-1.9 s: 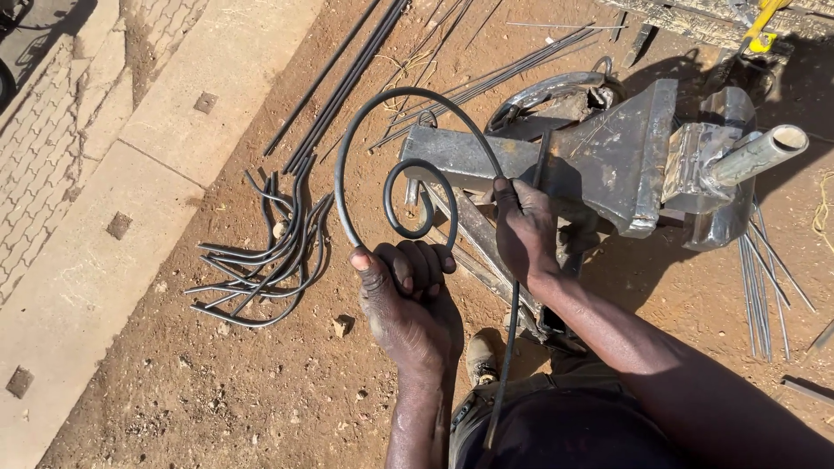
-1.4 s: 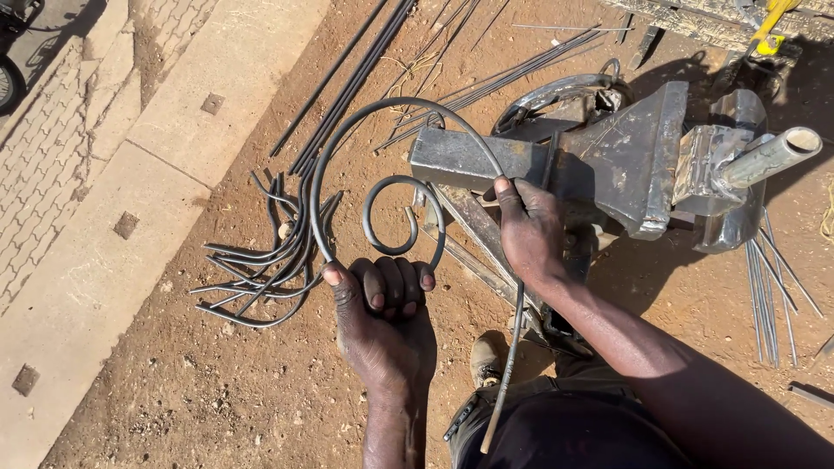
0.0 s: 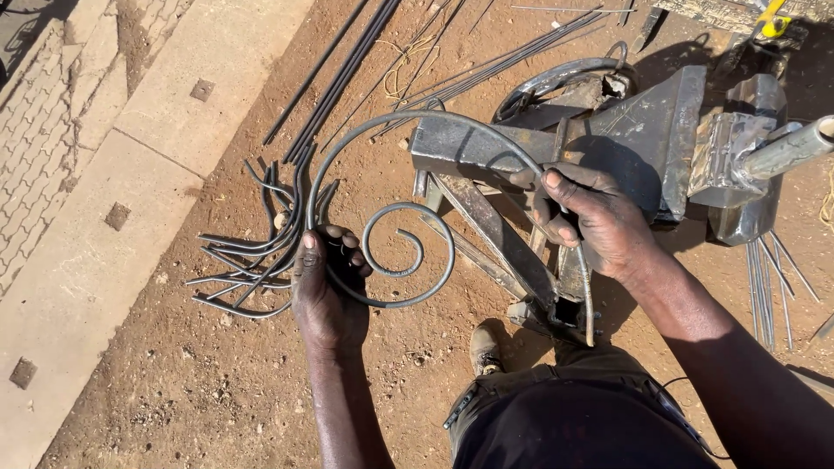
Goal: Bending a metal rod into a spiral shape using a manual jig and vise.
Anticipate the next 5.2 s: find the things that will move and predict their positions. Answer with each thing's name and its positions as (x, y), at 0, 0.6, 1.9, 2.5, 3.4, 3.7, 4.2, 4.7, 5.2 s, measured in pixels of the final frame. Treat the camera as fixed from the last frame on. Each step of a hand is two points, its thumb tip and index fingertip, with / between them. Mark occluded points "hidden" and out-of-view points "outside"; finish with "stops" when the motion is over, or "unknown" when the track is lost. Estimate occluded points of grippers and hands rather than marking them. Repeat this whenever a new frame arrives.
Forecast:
spiral metal rod: (420, 207) (612, 230) (682, 247) (710, 257) (719, 263) (712, 264) (734, 249) (712, 242) (578, 148)
left hand: (307, 236)/(338, 234) (483, 189)/(510, 194) (574, 212)/(599, 208) (586, 252)/(610, 258) (581, 257)/(607, 272) (589, 238)/(610, 249) (599, 243)/(622, 256) (601, 209)/(628, 223) (447, 166)/(473, 174)
right hand: (543, 174)/(523, 181) (827, 192)/(829, 169) outside/(809, 186) (833, 169)/(810, 169) outside/(818, 171) outside/(833, 189) outside outside (826, 157)/(803, 141)

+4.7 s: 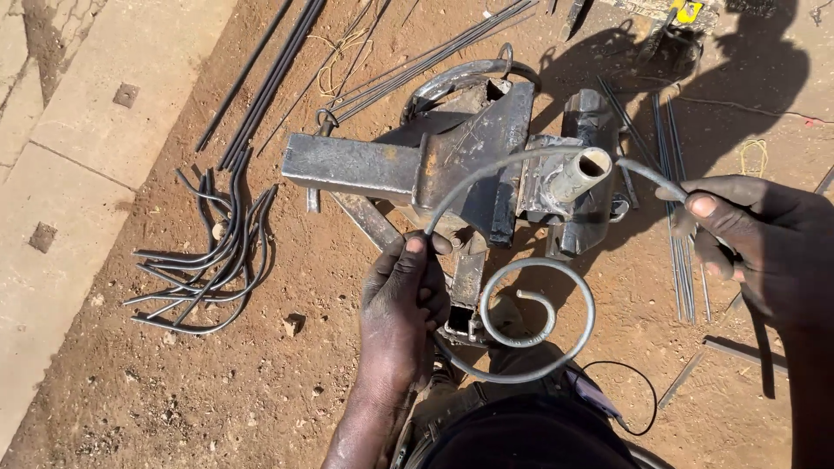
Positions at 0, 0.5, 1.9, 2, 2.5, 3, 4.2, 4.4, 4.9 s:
spiral metal rod: (536, 262) (353, 190) (503, 241) (507, 248) (519, 269) (536, 286) (561, 279) (565, 278) (555, 275)
left hand: (417, 240)/(443, 252) (234, 212)/(266, 218) (366, 190)/(416, 218) (377, 201)/(420, 230) (368, 226)/(418, 258) (408, 244)/(446, 261) (449, 213)/(457, 231) (452, 218)/(462, 236) (452, 217)/(466, 235)
right hand: (698, 202)/(678, 196) (567, 196)/(556, 177) (688, 217)/(711, 183) (642, 284)/(654, 262) (555, 369)/(509, 363) (586, 356)/(521, 356) (621, 343)/(535, 345) (627, 335)/(547, 349) (603, 323)/(540, 333)

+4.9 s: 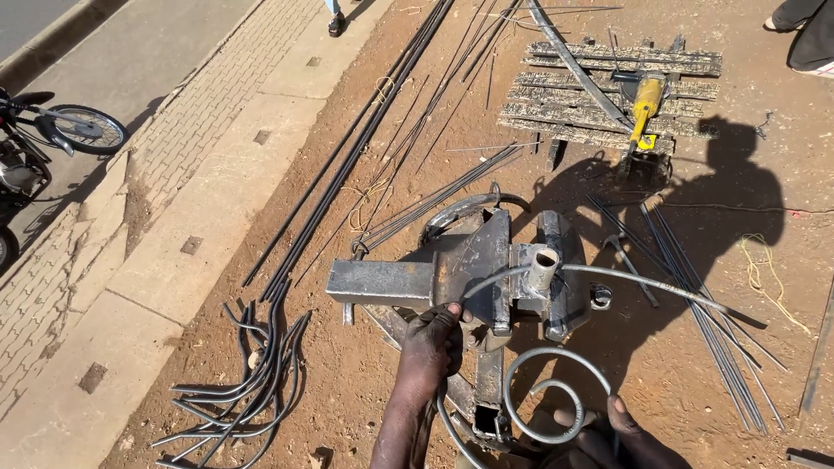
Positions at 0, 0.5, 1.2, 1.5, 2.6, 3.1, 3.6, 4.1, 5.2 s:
spiral metal rod: (551, 350) (544, 354) (538, 354) (543, 350) (465, 324) (359, 329) (302, 334) (322, 346) (321, 379)
left hand: (455, 306)/(468, 319) (447, 300)/(461, 314) (437, 306)/(452, 321) (439, 310)/(454, 323) (351, 355)/(372, 311) (226, 327)/(259, 298) (201, 330)/(228, 308) (238, 349)/(255, 333) (244, 399)/(253, 385)
right hand: (611, 398)/(555, 414) (593, 411)/(546, 394) (592, 408)/(554, 431) (603, 402)/(550, 420) (515, 397)/(478, 374) (424, 468)/(404, 420) (441, 360)/(442, 326) (444, 341)/(443, 323) (424, 357)/(423, 349)

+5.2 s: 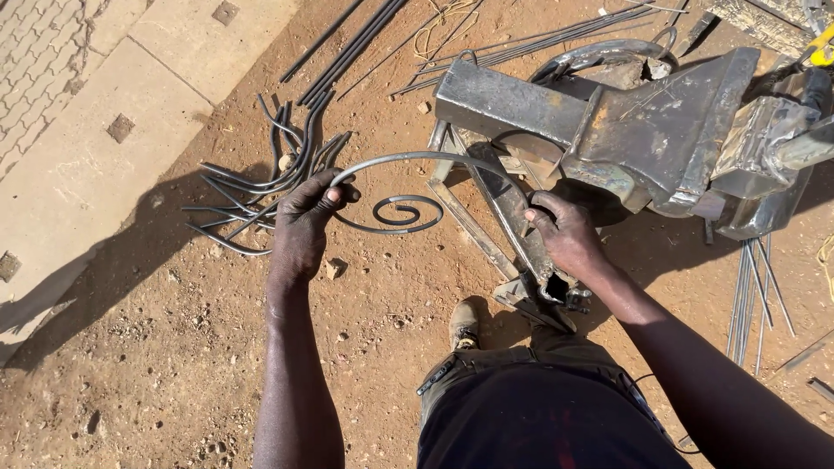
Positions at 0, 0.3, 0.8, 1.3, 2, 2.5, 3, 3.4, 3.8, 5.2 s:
spiral metal rod: (417, 197) (413, 198) (390, 149) (387, 115) (368, 155) (377, 141) (403, 118) (419, 142) (419, 158) (381, 183)
left hand: (341, 188)/(352, 176) (343, 190)/(353, 179) (246, 125)/(253, 98) (366, 176)/(372, 169) (379, 200)/(372, 190) (379, 185)/(375, 177) (334, 173)/(338, 149) (355, 192)/(355, 172) (359, 199)/(361, 181) (340, 190)/(353, 182)
right hand: (526, 212)/(526, 204) (528, 212)/(531, 203) (544, 208)/(539, 218) (495, 249)/(468, 250) (462, 307)/(456, 298) (475, 303)/(462, 279) (517, 222)/(512, 194) (530, 217)/(528, 194) (529, 223)/(525, 207) (484, 267)/(470, 293)

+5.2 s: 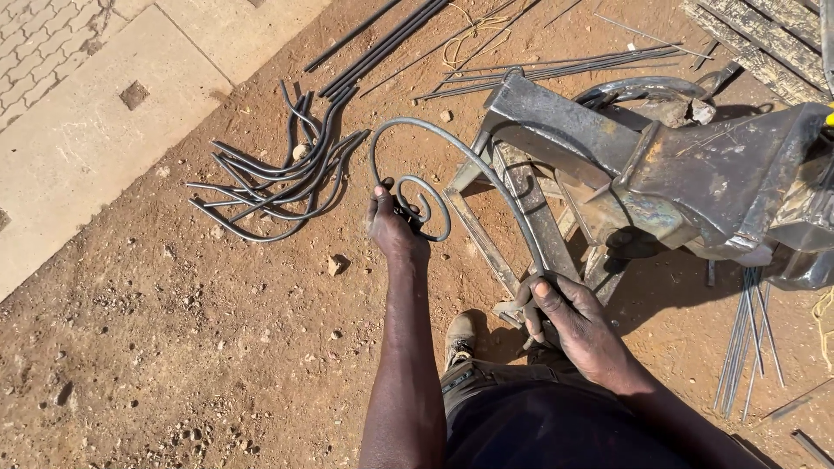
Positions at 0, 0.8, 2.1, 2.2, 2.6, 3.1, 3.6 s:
spiral metal rod: (430, 186) (414, 218) (401, 201) (405, 203) (447, 253) (511, 320) (559, 434)
left hand: (379, 188)/(391, 182) (380, 207)/(380, 205) (315, 215)/(336, 215) (317, 219)/(340, 215) (363, 248)/(383, 242) (405, 289)/(427, 284) (406, 383)/(412, 384)
right hand: (540, 285)/(516, 310) (486, 331)/(483, 319) (537, 266)/(524, 246) (546, 264)/(532, 246) (569, 308)/(544, 288) (619, 407)/(569, 382) outside/(576, 461)

